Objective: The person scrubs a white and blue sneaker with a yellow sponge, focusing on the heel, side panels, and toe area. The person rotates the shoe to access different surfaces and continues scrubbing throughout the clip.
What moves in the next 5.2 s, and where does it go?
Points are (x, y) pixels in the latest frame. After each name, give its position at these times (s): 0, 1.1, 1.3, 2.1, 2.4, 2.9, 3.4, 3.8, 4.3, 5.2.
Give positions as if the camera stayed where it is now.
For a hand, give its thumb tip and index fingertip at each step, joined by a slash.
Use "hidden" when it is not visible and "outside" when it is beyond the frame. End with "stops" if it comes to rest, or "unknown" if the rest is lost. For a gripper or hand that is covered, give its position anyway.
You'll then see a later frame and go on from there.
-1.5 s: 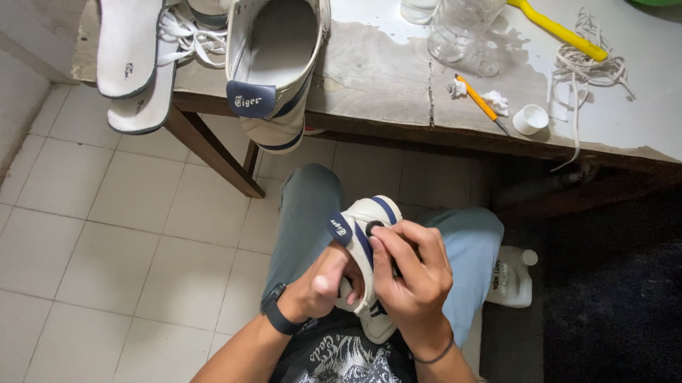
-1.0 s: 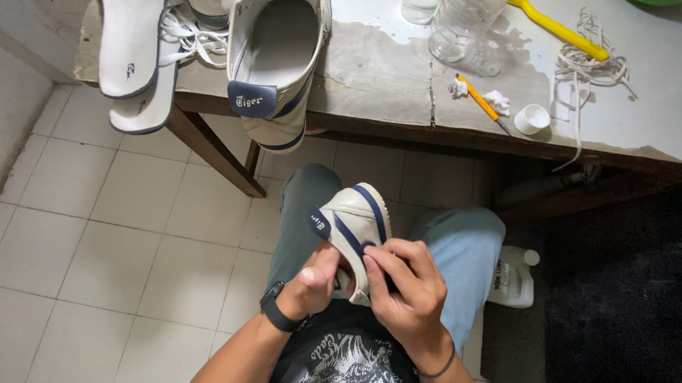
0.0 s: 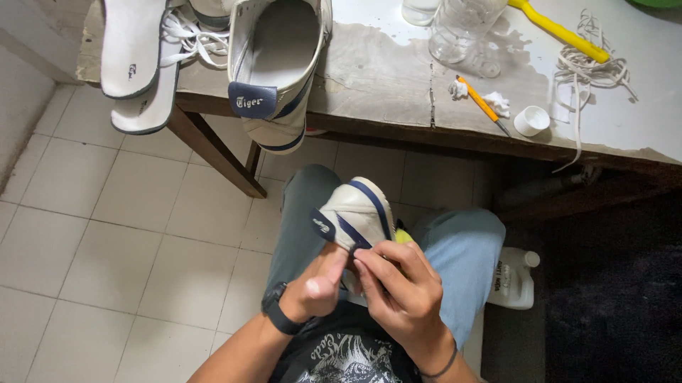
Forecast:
white and blue sneaker: (355, 223) (348, 214) (346, 214) (348, 213) (348, 216) (347, 220) (348, 222) (345, 224) (357, 232) (347, 237)
yellow and gray cleaning cloth: (403, 243) (419, 259) (411, 250) (423, 254) (423, 260) (426, 266) (392, 281) (392, 282) (389, 270) (408, 270)
left hand: (321, 282)/(373, 245) (321, 278)/(356, 209) (313, 266)/(349, 212) (287, 280)/(355, 208) (288, 284)/(350, 212) (305, 302)/(352, 218) (294, 323)/(344, 216) (296, 333)/(351, 219) (332, 350)/(379, 215) (313, 355)/(356, 223)
right hand: (362, 260)/(359, 254) (355, 259)/(355, 254) (358, 266)/(359, 262) (366, 256)/(364, 251) (366, 259)/(366, 257) (366, 260)/(365, 255) (373, 258)/(373, 255) (373, 262)/(372, 256) (376, 252)/(377, 246) (388, 243)/(387, 241)

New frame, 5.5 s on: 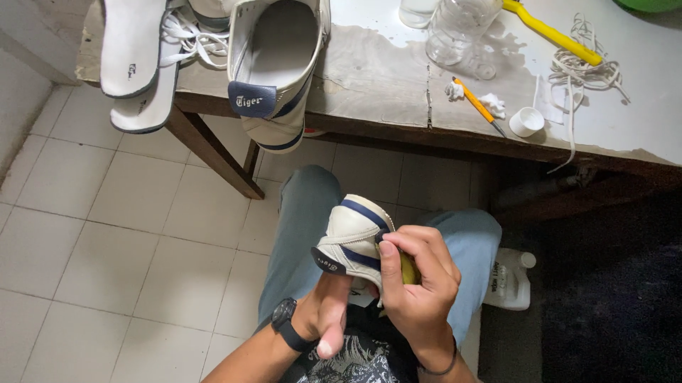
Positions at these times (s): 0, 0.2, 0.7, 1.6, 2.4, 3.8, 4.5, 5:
white and blue sneaker: (353, 240) (345, 232) (345, 236) (348, 261) (357, 271) (354, 278) (350, 276) (359, 270)
yellow and gray cleaning cloth: (407, 268) (407, 266) (395, 272) (408, 242) (416, 273) (412, 268) (401, 259) (400, 250)
left hand: (331, 338)/(370, 230) (335, 325)/(372, 220) (335, 234)/(339, 246) (364, 251)/(349, 269) (366, 252)/(350, 265) (345, 256)/(342, 267) (349, 246)/(321, 260) (368, 251)/(355, 266)
right hand: (389, 244)/(385, 243) (386, 245)/(384, 245) (404, 249)/(407, 241) (379, 266)/(381, 264) (390, 256)/(392, 254) (393, 262)/(388, 260) (390, 249)/(387, 249) (384, 281)/(386, 276)

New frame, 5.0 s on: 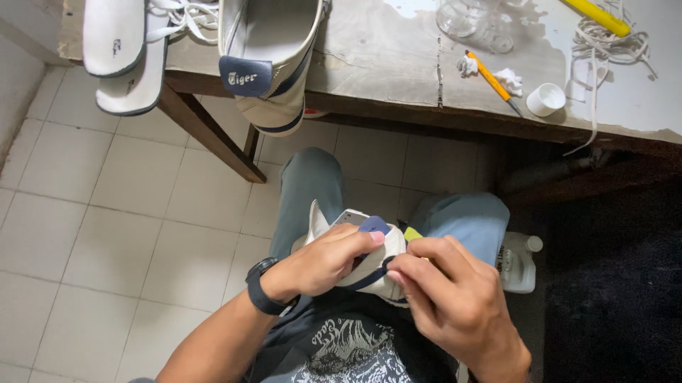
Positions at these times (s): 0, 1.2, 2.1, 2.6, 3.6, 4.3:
white and blue sneaker: (364, 259) (377, 238) (364, 233) (363, 239) (346, 240) (346, 237)
yellow and gray cleaning cloth: (410, 240) (423, 267) (427, 260) (434, 257) (401, 248) (406, 246)
left hand: (374, 239)/(361, 254) (373, 224)/(366, 234) (376, 210)/(354, 236) (374, 219)/(352, 244) (353, 218)/(335, 241) (356, 210)/(344, 236)
right hand: (392, 272)/(395, 267) (433, 224)/(435, 222) (413, 229)/(413, 226) (413, 233)/(410, 233) (396, 254)/(391, 251) (388, 269)/(384, 263)

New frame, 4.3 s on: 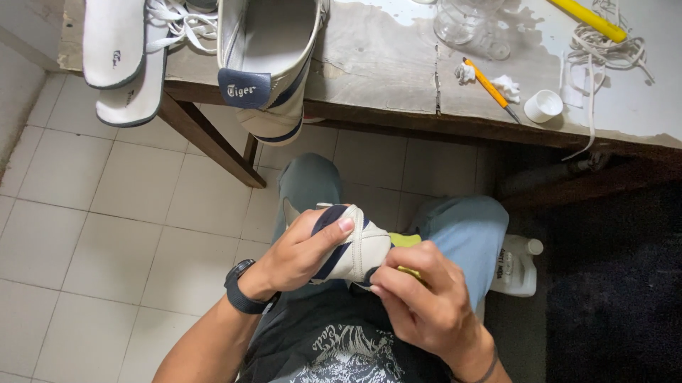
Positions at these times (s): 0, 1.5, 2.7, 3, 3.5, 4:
white and blue sneaker: (343, 247) (352, 252) (358, 258) (359, 258) (357, 268) (321, 212)
yellow and gray cleaning cloth: (404, 255) (405, 260) (424, 269) (423, 268) (411, 267) (397, 276)
left hand: (353, 220)/(341, 246) (360, 227)/(336, 252) (369, 232)/(343, 256) (370, 234)/(345, 258) (362, 245)/(333, 265) (280, 227)/(306, 207)
right hand: (386, 280)/(382, 273) (400, 264)/(399, 261) (404, 254)/(402, 253) (402, 257)/(401, 254) (412, 264)/(411, 261) (450, 233)/(436, 231)

